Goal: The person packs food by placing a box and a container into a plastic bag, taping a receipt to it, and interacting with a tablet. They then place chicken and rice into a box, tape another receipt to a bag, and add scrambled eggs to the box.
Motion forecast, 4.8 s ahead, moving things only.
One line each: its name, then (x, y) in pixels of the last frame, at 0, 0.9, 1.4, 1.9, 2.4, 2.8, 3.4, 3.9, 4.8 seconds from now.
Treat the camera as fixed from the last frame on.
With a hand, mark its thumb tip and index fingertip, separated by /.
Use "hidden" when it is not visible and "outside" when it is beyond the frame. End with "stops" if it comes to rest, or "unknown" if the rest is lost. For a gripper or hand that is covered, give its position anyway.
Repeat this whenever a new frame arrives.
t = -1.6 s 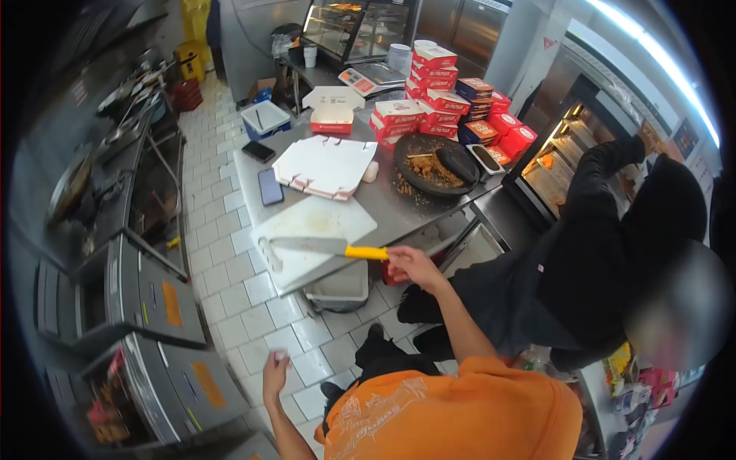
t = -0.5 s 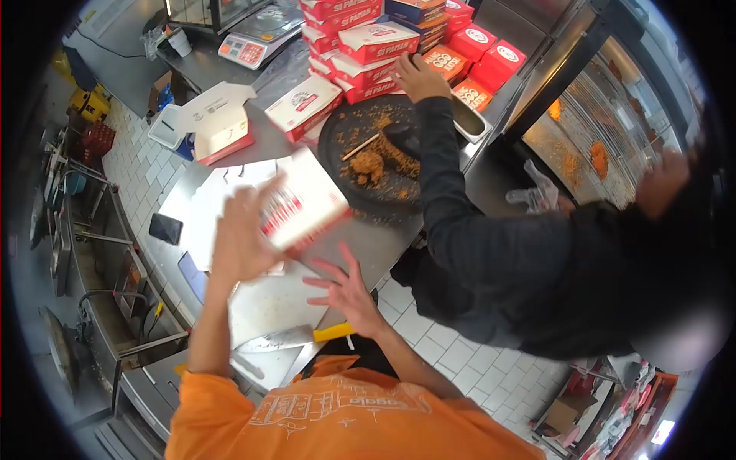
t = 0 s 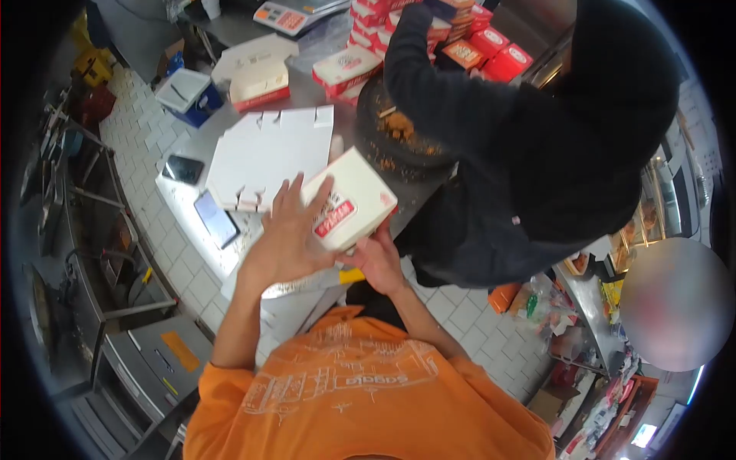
red and white takeaway box: (350, 200) (326, 252) (504, 347) (585, 311) (592, 253) (621, 273) (525, 358) (395, 224) (484, 262)
fried chicken piece: hidden hidden (454, 339) (566, 314) (569, 279) (570, 255) stops
open meal box with rice and chicken: hidden hidden (582, 243) (582, 243) (582, 243) (577, 251) (587, 257) stops
left hand: (329, 255)/(327, 186) (256, 246)/(277, 199) (455, 320)/(459, 310) (571, 294)/(562, 291) (573, 241)/(563, 232) (576, 248)/(563, 235) (473, 382)/(458, 352) (337, 245)/(317, 230) (519, 352)/(518, 349)
right hand: (359, 238)/(371, 198) (362, 272)/(346, 242) (483, 365)/(482, 339) (575, 336)/(580, 329) (597, 264)/(605, 263) (616, 279)/(625, 285) (514, 366)/(511, 341) (426, 315)/(431, 290) (564, 399)/(563, 395)

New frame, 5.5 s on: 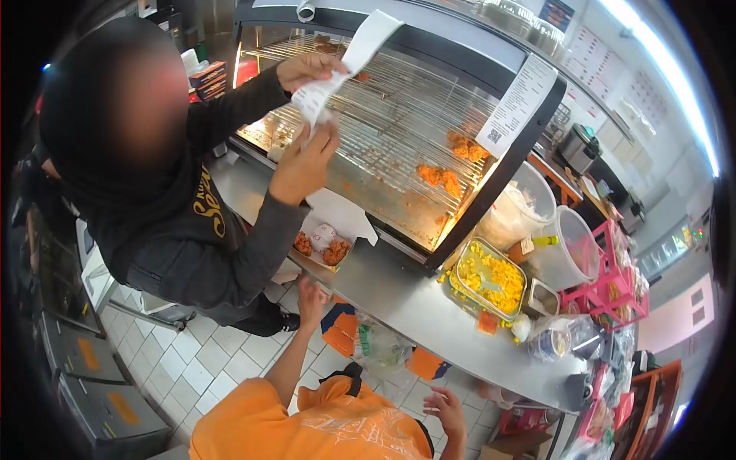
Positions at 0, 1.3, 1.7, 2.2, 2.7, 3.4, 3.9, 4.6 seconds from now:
fried chicken piece: (304, 244) (402, 311) (439, 327) stops
open meal box with rice and chicken: (325, 238) (422, 303) (455, 312) stops
long paper receipt: (343, 69) (553, 361) (576, 407) (581, 396) (578, 379) (582, 377) (588, 377) (578, 373)
left hand: (316, 284)/(312, 279) (396, 314)/(387, 309) (461, 352)/(450, 344) (578, 379)/(574, 377) (564, 385)/(570, 369) (561, 388)/(570, 372) (561, 397)/(571, 378) (433, 308)/(430, 302)
right hand: (435, 395)/(431, 390) (537, 370)/(539, 366) (557, 406)/(570, 392) (567, 406)/(563, 408) (594, 402)/(603, 400) (575, 397)/(579, 399) (572, 398)/(575, 400) (487, 336)/(485, 332)

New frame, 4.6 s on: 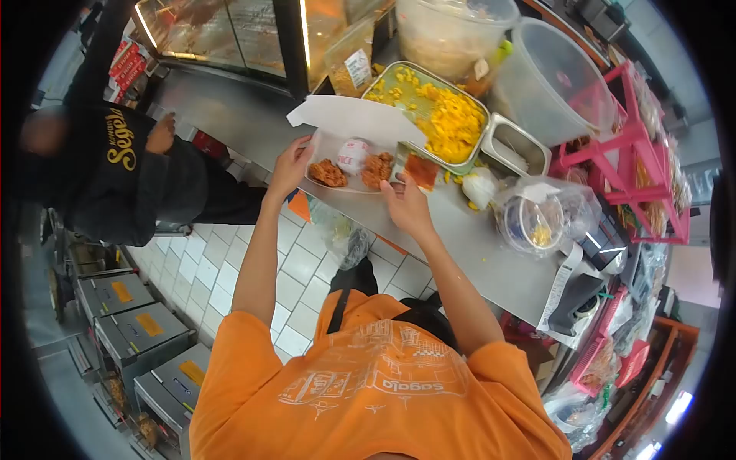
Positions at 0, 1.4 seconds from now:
fried chicken piece: (328, 174) (358, 210)
open meal box with rice and chicken: (352, 155) (381, 193)
small serving spoon: (416, 106) (420, 88)
left hand: (306, 147)/(308, 140) (328, 126)/(324, 151)
right hand: (393, 187)/(399, 182) (428, 96)/(430, 106)

